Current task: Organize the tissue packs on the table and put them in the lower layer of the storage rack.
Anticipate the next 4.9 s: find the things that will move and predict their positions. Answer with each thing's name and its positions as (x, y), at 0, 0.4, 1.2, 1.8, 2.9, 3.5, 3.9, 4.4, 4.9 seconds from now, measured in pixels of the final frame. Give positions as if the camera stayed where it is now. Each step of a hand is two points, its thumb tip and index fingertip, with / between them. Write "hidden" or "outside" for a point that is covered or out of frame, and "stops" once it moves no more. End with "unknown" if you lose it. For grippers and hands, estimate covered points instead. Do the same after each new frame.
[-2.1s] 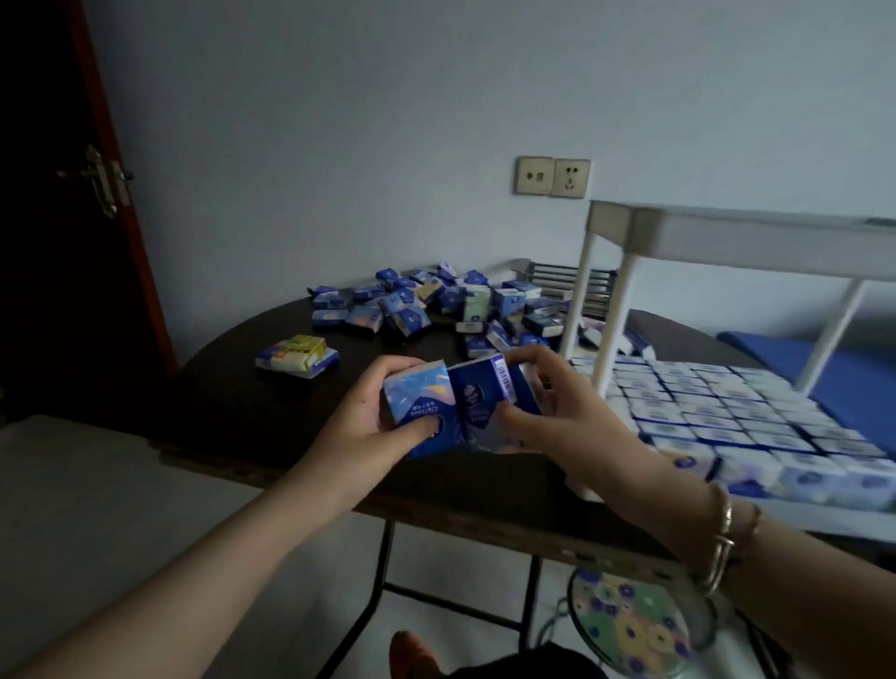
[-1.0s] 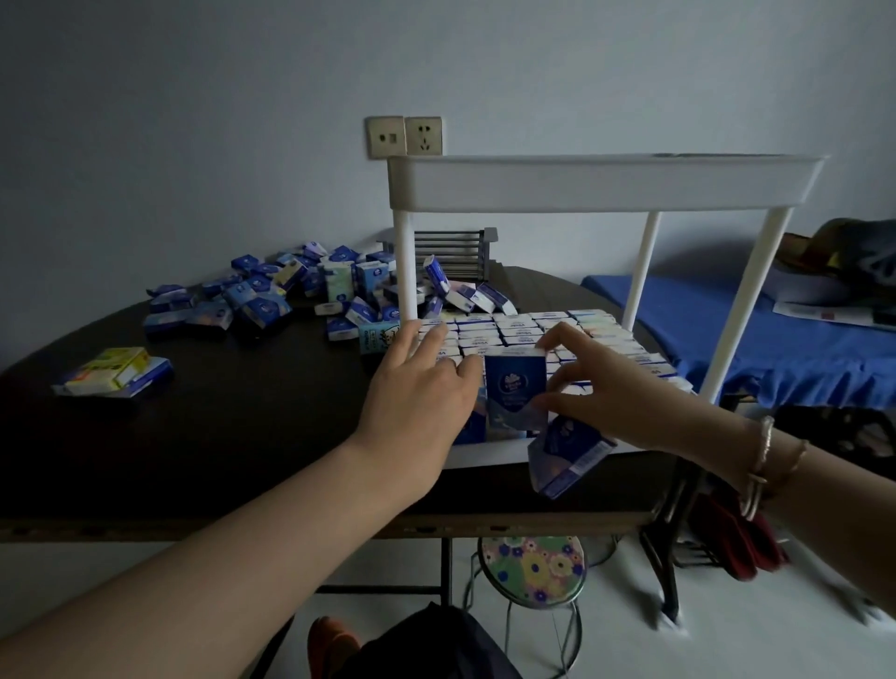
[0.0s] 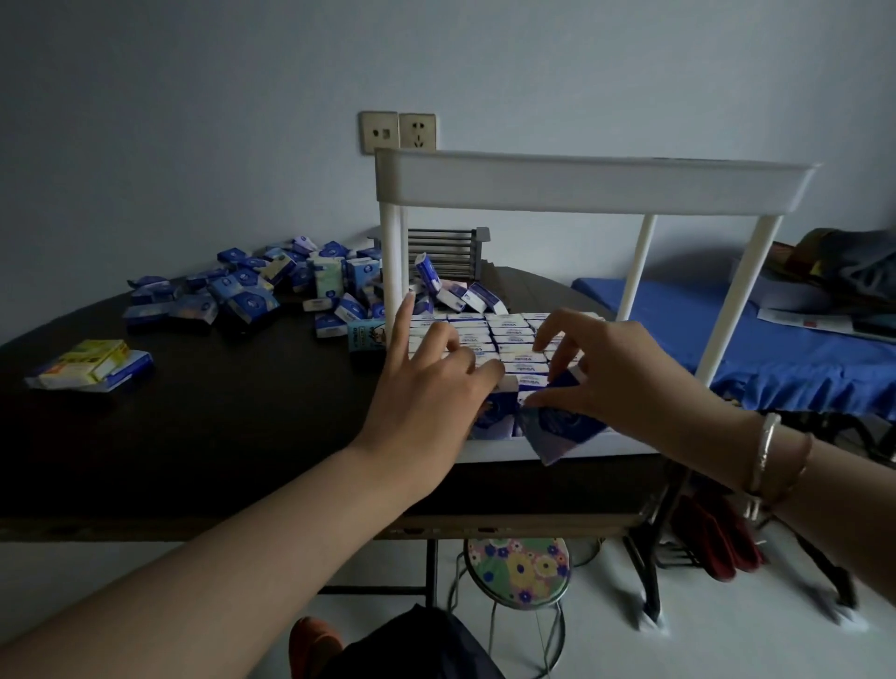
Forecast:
dark blue tissue pack: (560, 423) (541, 413) stops
blue tissue pack with orange patch: (126, 370) (126, 370) (126, 370) (126, 370) (68, 365) (141, 408) (432, 426) (614, 399) (605, 406)
yellow tissue pack: (88, 360) (88, 360) (88, 360) (88, 360) (106, 381) (181, 442) (544, 428) (702, 390) (671, 404)
pale blue tissue pack: (48, 377) (48, 377) (48, 377) (48, 377) (128, 400) (188, 509) (544, 488) hidden hidden
left hand: (470, 403)/(485, 379) (461, 431)/(475, 400) (469, 415)/(495, 361) (179, 467)/(208, 418) (93, 367)/(48, 345) (131, 401)/(140, 368) (425, 406)/(433, 345) (608, 400)/(634, 365) (591, 409)/(620, 353)
right hand: (523, 401)/(531, 345) (522, 414)/(494, 369) (503, 450)/(475, 365) (237, 464)/(245, 450) (83, 363)/(134, 350) (158, 453)/(178, 413) (560, 449)/(549, 393) (708, 412)/(698, 363) (671, 413)/(658, 373)

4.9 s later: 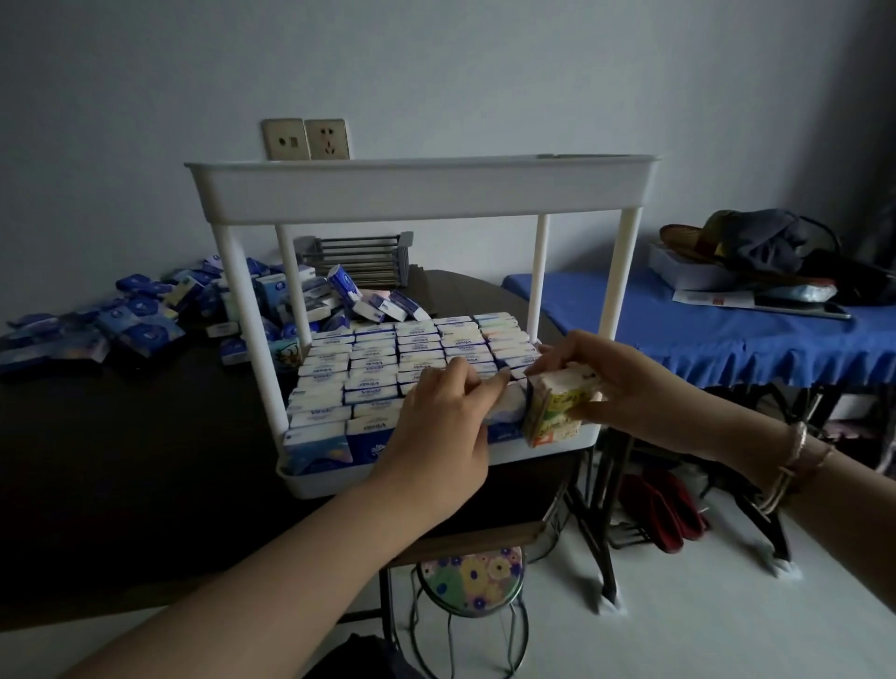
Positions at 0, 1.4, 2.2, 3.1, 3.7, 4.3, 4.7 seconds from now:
yellow tissue pack: (560, 405) (532, 316) (530, 326) stops
orange and blue tissue pack: hidden hidden hidden (116, 341) (116, 341) (115, 357) (105, 380)
left hand: (486, 418)/(511, 356) (453, 368)/(425, 334) (452, 367)/(423, 333) outside/(22, 466) (109, 382)/(104, 346) (140, 379)/(144, 369) (93, 429)/(97, 390)
right hand: (563, 413)/(544, 374) (521, 312)/(536, 324) (526, 338)/(528, 360) (87, 444)/(87, 410) (199, 352)/(205, 309) (163, 366)/(171, 343) (120, 435)/(96, 401)

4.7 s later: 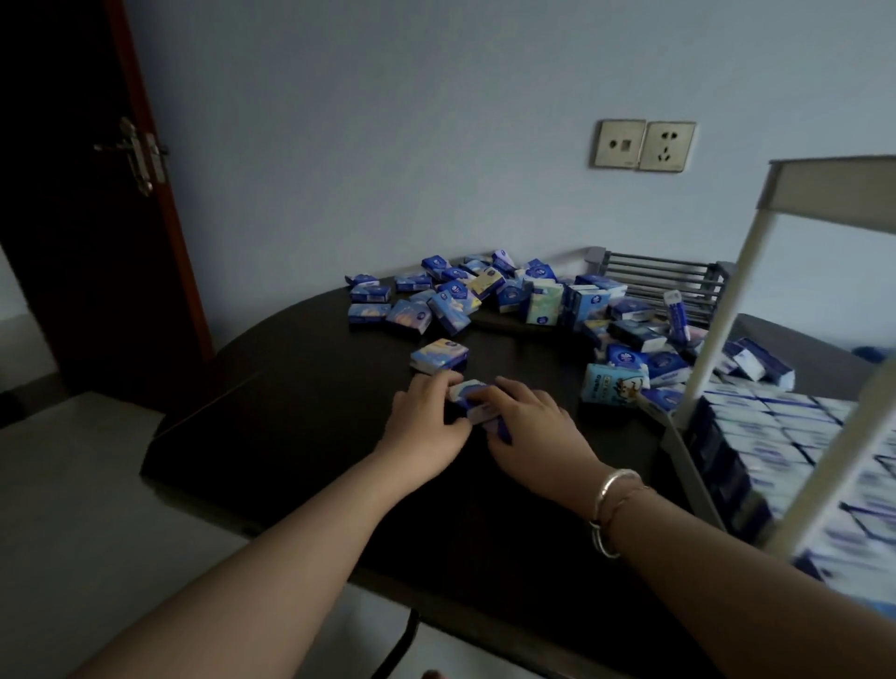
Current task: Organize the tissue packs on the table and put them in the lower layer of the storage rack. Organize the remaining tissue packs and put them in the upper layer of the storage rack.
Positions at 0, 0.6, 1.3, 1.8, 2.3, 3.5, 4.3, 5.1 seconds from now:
green tissue pack with navy sides: (468, 395) (542, 548) (630, 615) (784, 599) outside outside outside hidden
navy tissue pack: (486, 413) (591, 518) (698, 597) outside hidden hidden hidden outside
navy tissue pack: hidden (618, 588) outside outside outside outside outside outside
left hand: (464, 414)/(466, 374) (567, 604)/(563, 528) outside/(699, 609) outside/(890, 642) outside outside outside unknown
right hand: (486, 429)/(467, 386) (574, 611)/(573, 490) outside/(687, 570) outside outside outside outside unknown

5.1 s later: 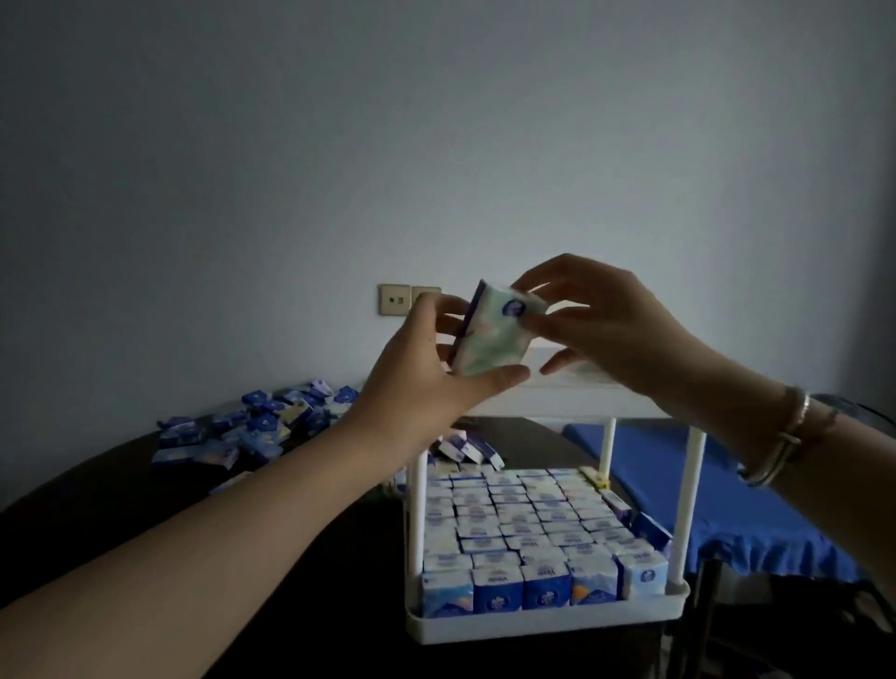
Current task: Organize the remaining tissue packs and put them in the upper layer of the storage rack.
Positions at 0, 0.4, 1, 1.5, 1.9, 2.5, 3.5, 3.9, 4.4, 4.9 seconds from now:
green tissue pack with navy sides: (496, 330) (449, 347) (433, 344) stops
orange and blue tissue pack: (239, 490) (239, 490) (239, 490) (239, 490) (239, 490) (179, 496) (240, 595) (245, 554) (276, 567) (266, 558)
blue and pink tissue pack: hidden hidden hidden (189, 463) (189, 463) (199, 466) (252, 588) (257, 561) (282, 557) (265, 524)
sky blue tissue pack: hidden hidden hidden (243, 456) (243, 456) (263, 456) (289, 571) (319, 544) (301, 541) (281, 508)
white and lilac tissue pack: hidden hidden hidden hidden hidden (234, 439) (235, 473) stops
left hand: (526, 367)/(483, 311) (414, 355)/(421, 353) (370, 370)/(382, 356) (197, 533)/(211, 506) (244, 509)/(241, 473) (186, 500)/(160, 485) (253, 629)/(247, 567) (275, 560)/(244, 541) (311, 585)/(279, 535) (263, 602)/(266, 510)
right hand: (524, 315)/(516, 295) (465, 324)/(455, 322) (424, 316)/(419, 285) (269, 483)/(273, 459) (272, 481)/(268, 453) (207, 469)/(213, 459) (290, 598)/(273, 535) (307, 549)/(325, 521) (289, 546)/(300, 550) (255, 563)/(281, 511)

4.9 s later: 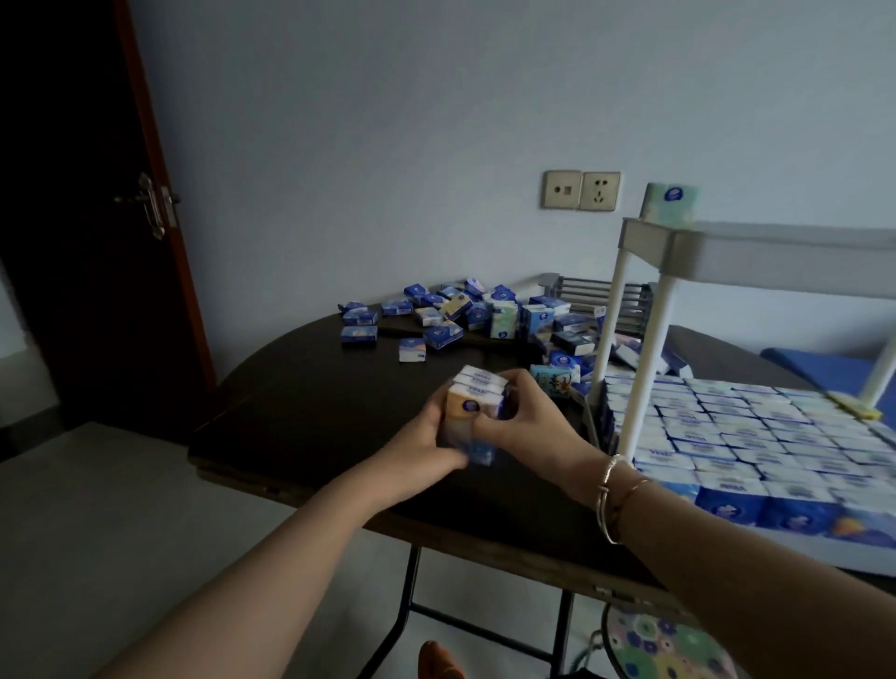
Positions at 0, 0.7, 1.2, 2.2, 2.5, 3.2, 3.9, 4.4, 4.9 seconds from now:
orange and blue tissue pack: (472, 420) (730, 162) (704, 210) (696, 217) stops
blue and pink tissue pack: (477, 386) (744, 102) (700, 175) (667, 208) (667, 208) (667, 208) (667, 208) (667, 208) hidden
sky blue tissue pack: (484, 377) (725, 113) (684, 177) (656, 206) (656, 206) (656, 206) (656, 206) (656, 206) hidden
blue tissue pack with orange corner: (442, 335) (442, 335) (442, 335) (442, 335) (442, 335) (442, 335) (425, 343) (420, 152) (649, 7)
pale green tissue pack: (504, 321) (504, 321) (504, 321) (504, 321) (504, 321) (486, 324) (465, 329) (481, 153) outside
white and lilac tissue pack: (412, 350) (412, 350) (412, 350) (412, 350) (412, 350) hidden hidden (400, 198) (601, 153)
left hand: (470, 458)/(464, 379) (698, 169)/(658, 127) (689, 226)/(637, 198) (587, 188)/(569, 161) (413, 264)/(410, 239) (443, 342)/(437, 310) (428, 352)/(422, 338) (429, 188)/(418, 131) outside/(630, 52)
right hand: (465, 421)/(482, 380) (709, 182)/(703, 146) (694, 242)/(690, 217) (703, 122)/(677, 70) (472, 218)/(464, 183) (477, 322)/(478, 291) (474, 323)/(477, 319) (470, 122)/(454, 142) outside

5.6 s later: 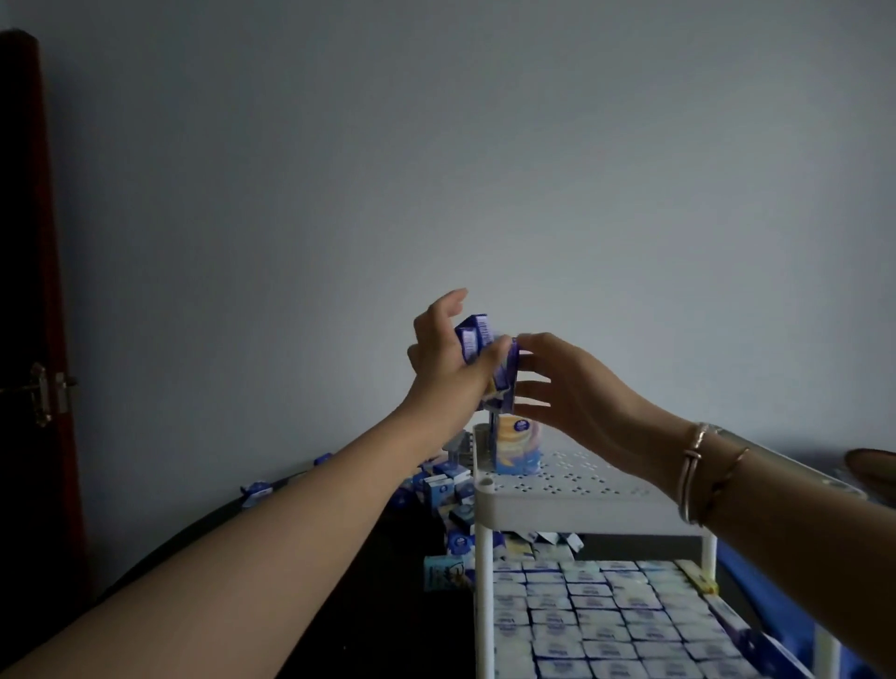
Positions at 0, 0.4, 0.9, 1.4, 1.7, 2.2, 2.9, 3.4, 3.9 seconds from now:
blue tissue pack with orange corner: (483, 364) (527, 407) (539, 451) (524, 453) (517, 455) (523, 443) stops
pale green tissue pack: (501, 371) (549, 387) (538, 420) (515, 420) (512, 422) hidden hidden hidden hidden
light blue and pink tissue pack: (254, 526) (254, 526) (254, 526) (254, 526) (254, 526) (254, 526) (254, 526) (256, 531) (246, 615)
yellow and blue tissue pack: (334, 493) (334, 493) (334, 493) (334, 493) (334, 493) (334, 493) (334, 493) (321, 498) (293, 594)
cream tissue pack: (361, 479) (361, 479) (361, 479) (361, 479) (361, 479) (361, 479) (361, 479) (357, 482) (323, 560)
left hand: (500, 328)/(464, 286) (520, 335)/(580, 367) (519, 475)/(522, 439) (528, 478)/(514, 447) (513, 474)/(500, 444) (319, 464)/(314, 416) (256, 547)/(249, 507) (277, 535)/(267, 524) (272, 624)/(253, 580)
right hand: (515, 343)/(488, 354) (521, 433)/(521, 409) (557, 488)/(542, 436) (513, 482)/(515, 492) (531, 477)/(530, 468) (351, 421)/(346, 366) (320, 522)/(321, 492) (310, 512)/(324, 493) (296, 615)/(285, 580)

